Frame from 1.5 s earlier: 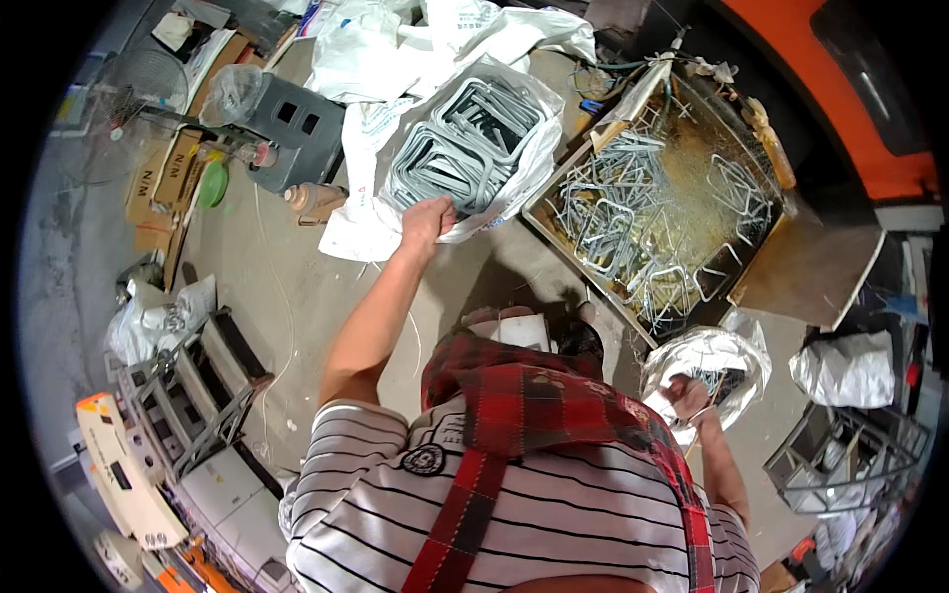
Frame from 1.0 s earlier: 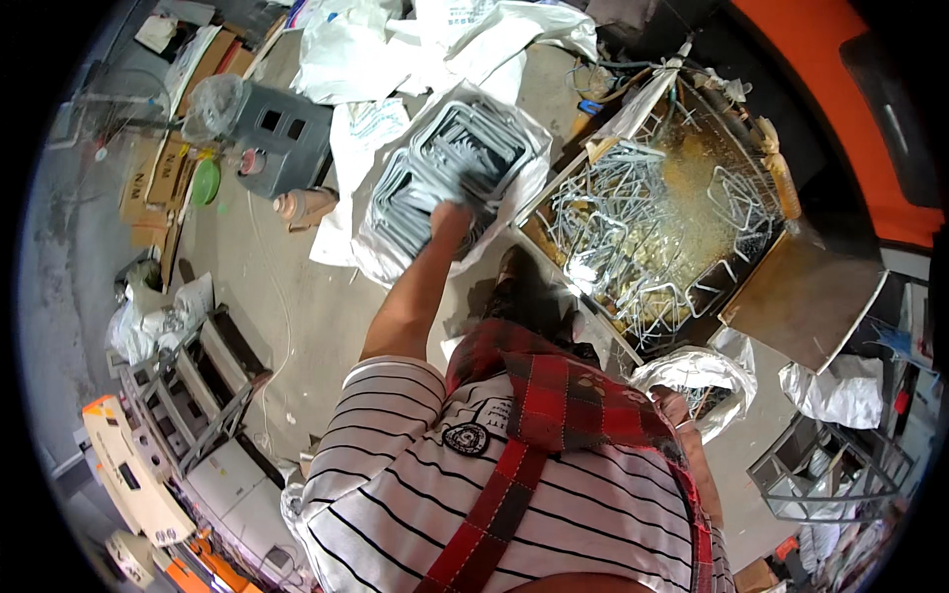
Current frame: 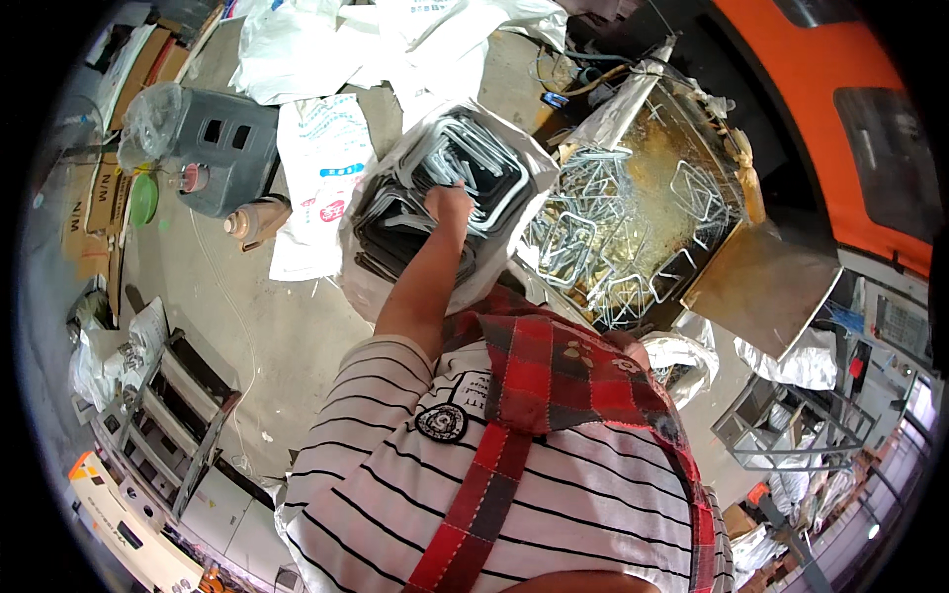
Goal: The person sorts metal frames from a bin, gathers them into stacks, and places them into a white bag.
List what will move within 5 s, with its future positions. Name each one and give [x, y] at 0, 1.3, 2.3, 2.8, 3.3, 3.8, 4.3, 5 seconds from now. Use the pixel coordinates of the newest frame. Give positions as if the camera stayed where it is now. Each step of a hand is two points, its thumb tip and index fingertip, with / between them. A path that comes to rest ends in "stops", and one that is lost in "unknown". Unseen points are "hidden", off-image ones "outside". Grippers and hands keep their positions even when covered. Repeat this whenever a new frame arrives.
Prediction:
large white printed woven sack: [445, 208] [433, 207] [436, 223] [468, 218] stops
small white sack of scraps: [682, 365] [682, 365] [682, 365] [682, 365] [682, 365] [682, 365] [643, 398] [656, 387]
bamboo stick: [664, 397] [664, 397] [664, 397] [664, 397] [664, 397] [664, 397] [664, 397] [649, 428]
left hand: [460, 182]/[457, 197] [514, 267]/[514, 269] [517, 186]/[511, 185] [486, 394]/[472, 395] [531, 315]/[527, 308] [558, 301]/[557, 297] [555, 297]/[540, 296] [606, 390]/[615, 402]
right hand: [601, 354]/[604, 338] [602, 345]/[601, 342] [500, 158]/[511, 139] [562, 424]/[563, 414] [559, 380]/[563, 371] [549, 373]/[552, 370] [636, 389]/[637, 388] [646, 410]/[658, 418]

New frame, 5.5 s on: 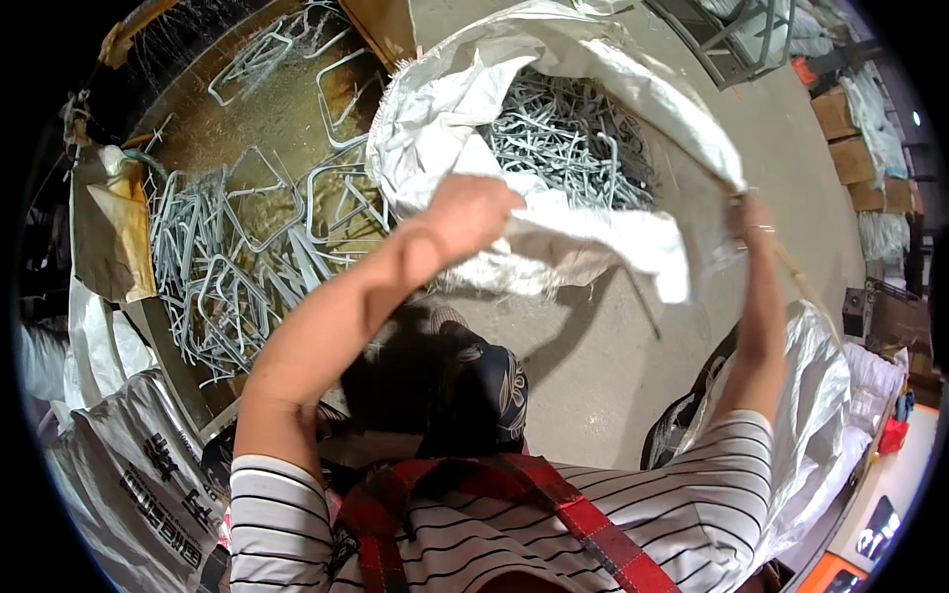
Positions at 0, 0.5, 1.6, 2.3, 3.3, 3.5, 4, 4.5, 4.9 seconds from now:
small white sack of scraps: [549, 156] [566, 163] [543, 121] stops
bamboo stick: [734, 200] [808, 225] [599, 280] hidden hidden hidden hidden hidden hidden
stack of gray rectangular frames: hidden hidden [282, 289] [355, 207] [326, 214] [290, 205] [229, 193] [249, 221] [144, 256]
left hand: [496, 231]/[509, 229] [471, 229]/[491, 227] [197, 314]/[209, 326] [155, 333]/[173, 336] [174, 340]/[189, 337] [172, 330]/[187, 323] [176, 335]/[186, 329] [178, 334]/[186, 326] [161, 316]/[171, 299]
right hand: [740, 207]/[741, 201] [812, 227]/[805, 206] [534, 129]/[534, 123] [404, 163]/[407, 151] [368, 167]/[375, 156] [360, 125]/[361, 110] [269, 138]/[285, 128] [282, 182]/[290, 180] [193, 189]/[196, 160]

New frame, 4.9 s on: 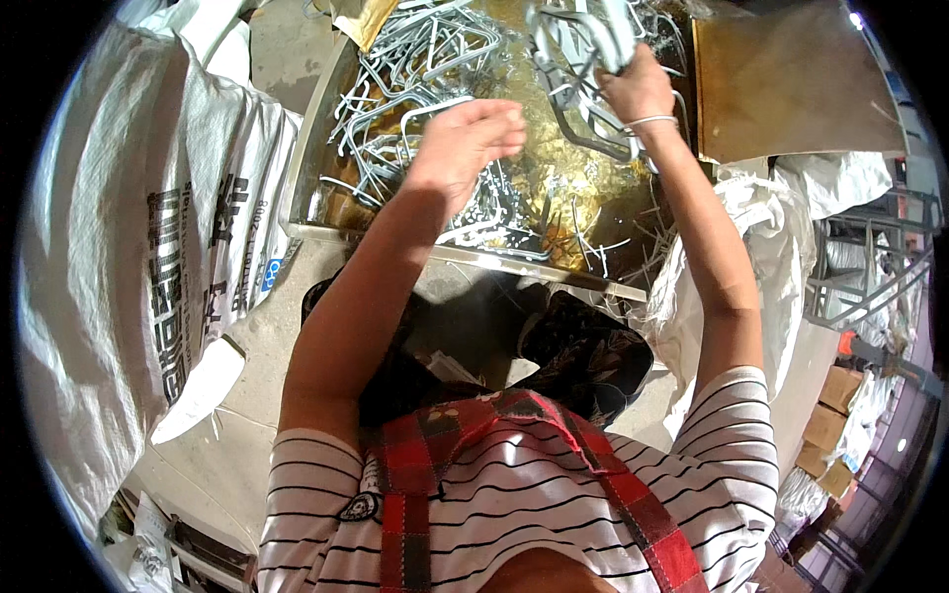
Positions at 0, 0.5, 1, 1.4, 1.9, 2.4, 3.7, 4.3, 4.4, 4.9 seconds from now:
stack of gray rectangular frames: [586, 71] [393, 92] [357, 121] [340, 126] [333, 129] [400, 118] [524, 70] [537, 85] [528, 87] [532, 98]
small bunch of gray rectangular frames: [457, 153] [458, 162] [459, 169] [517, 136] [506, 164] [534, 121] hidden hidden hidden hidden
left hand: [514, 115]/[517, 110] [406, 69]/[411, 73] [344, 80]/[328, 72] [338, 88]/[322, 73] [336, 89]/[317, 73] [413, 88]/[406, 72] [473, 84]/[486, 78] [456, 76]/[463, 88] [466, 95]/[466, 95] [446, 101]/[453, 102]
right hand: [603, 73]/[627, 63] [422, 128]/[425, 77] [485, 163]/[496, 157] [561, 127]/[572, 127] [451, 175]/[468, 170] [520, 120]/[529, 121] [584, 144]/[575, 147] [591, 153]/[599, 141] [589, 153]/[594, 141] [593, 153]/[593, 161]

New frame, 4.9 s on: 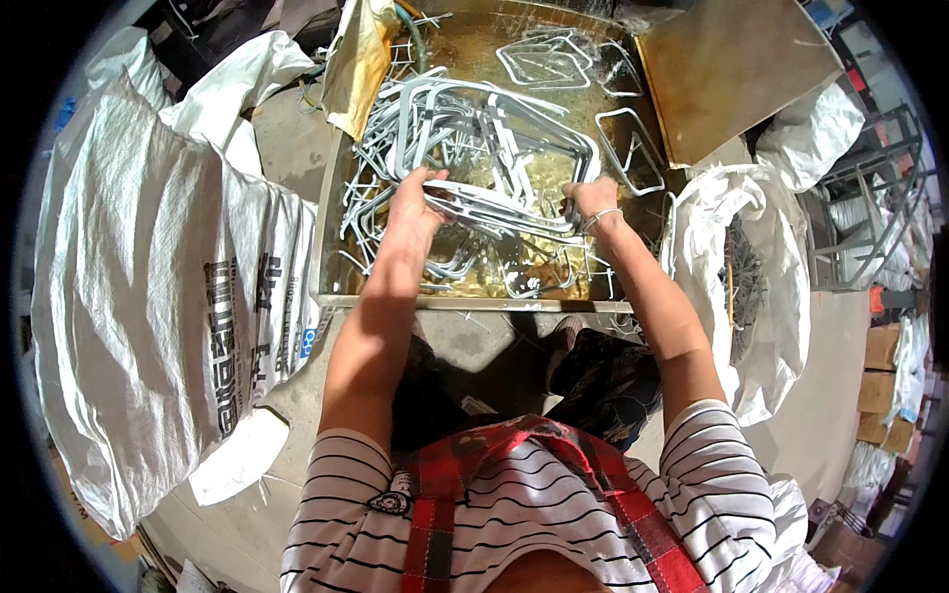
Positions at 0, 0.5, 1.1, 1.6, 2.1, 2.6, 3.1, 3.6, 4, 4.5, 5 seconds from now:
stack of gray rectangular frames: [497, 156] [421, 161] [510, 181] [497, 184] [495, 196] [472, 181] [438, 175] [461, 158] [523, 175] [417, 203] [495, 213]
left hand: [432, 173]/[439, 172] [380, 156]/[375, 160] [489, 157]/[487, 143] [474, 173]/[501, 160] [496, 171]/[520, 174] [431, 138]/[448, 132] [432, 136]/[423, 129] [530, 195]/[512, 163] [552, 244]/[557, 220] [398, 137]/[408, 142] [481, 163]/[498, 161]
right hand: [566, 189]/[569, 197] [687, 178]/[691, 171] [567, 136]/[542, 111] [503, 111]/[492, 80] [495, 116]/[488, 88] [499, 266]/[500, 228] [576, 224]/[574, 222] [696, 201]/[715, 191] [565, 151]/[558, 157] [642, 172]/[634, 172] [540, 307]/[523, 289]

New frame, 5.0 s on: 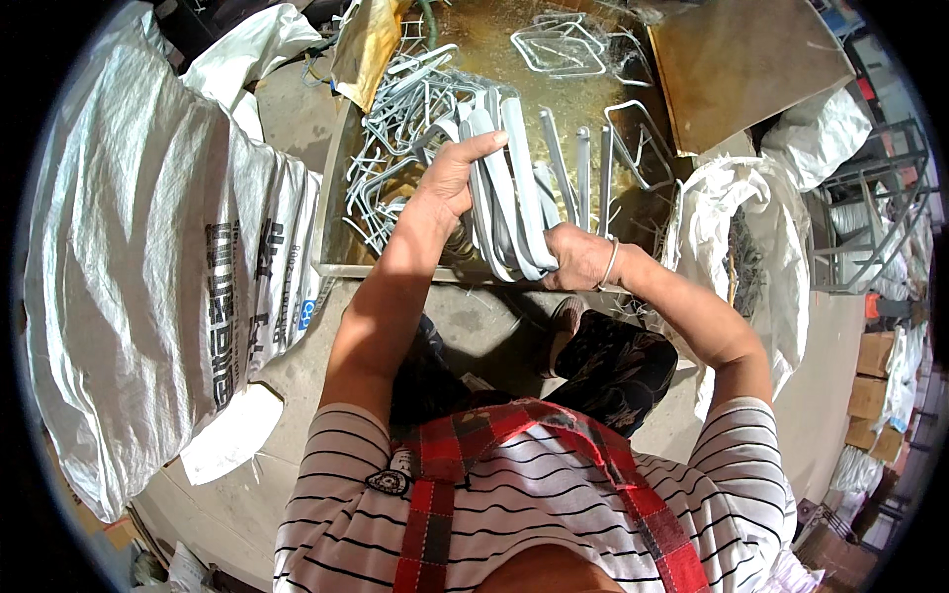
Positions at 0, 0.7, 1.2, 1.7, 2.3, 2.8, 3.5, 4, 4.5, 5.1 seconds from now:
large white printed woven sack: [163, 267] [163, 267] [163, 267] [163, 267] [163, 267] [163, 267] [163, 267] [163, 267] [160, 265] [163, 239]
stack of gray rectangular frames: [507, 185] [503, 189] [513, 192] [502, 191] [505, 202] [510, 174] [560, 152] outside hidden [98, 303]
left hand: [496, 134]/[512, 134] [506, 153]/[517, 131] [516, 150]/[523, 138] [489, 143]/[496, 134] [426, 144]/[465, 120] [432, 132]/[452, 130] [407, 143]/[413, 142] [319, 377]/[277, 353] [50, 373]/[45, 373] unknown
right hand: [548, 282]/[532, 263] [555, 176]/[592, 145] [509, 177]/[539, 167] [521, 150]/[529, 148] [535, 172]/[508, 182] [548, 180]/[546, 183] [586, 149]/[591, 152] outside unknown

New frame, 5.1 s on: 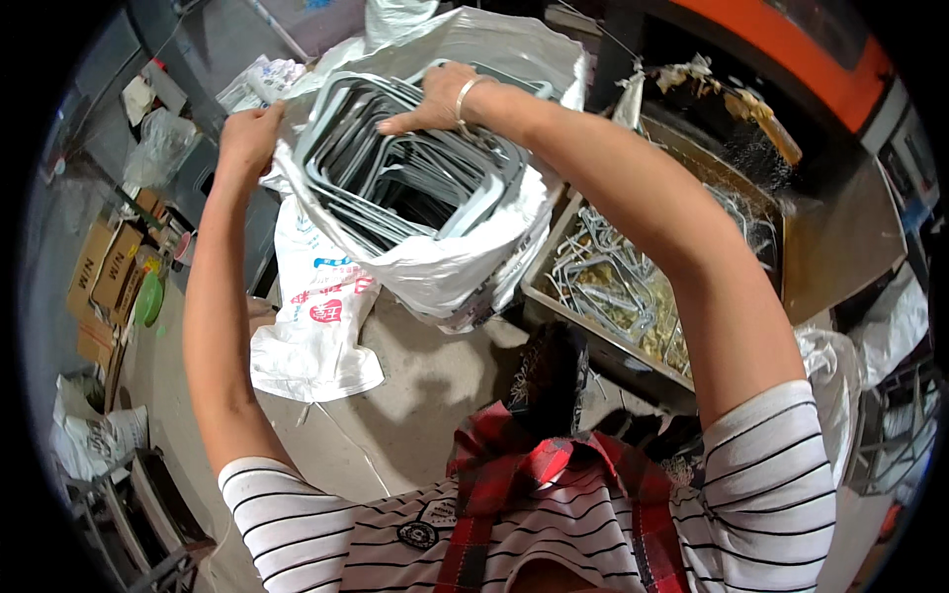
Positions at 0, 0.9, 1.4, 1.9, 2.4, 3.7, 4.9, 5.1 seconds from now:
large white printed woven sack: [430, 178] [497, 201] stops
bunch of gray rectangular frames: hidden [695, 337] [697, 357] [614, 300] [607, 312] [635, 313] [672, 300] [679, 295]
left hand: [284, 97]/[282, 123] [662, 228]/[654, 246] [614, 209]/[611, 210] [607, 209]/[608, 211] [606, 208]/[608, 210] [593, 228]/[593, 231] [631, 253]/[645, 280] [668, 264]/[670, 279]
right hand: [388, 132]/[438, 95] [704, 301]/[704, 300] [687, 325]/[678, 321] [644, 275]/[651, 271] [628, 286]/[635, 284] [661, 294]/[664, 293] [693, 298]/[696, 302] [690, 296]/[699, 296]

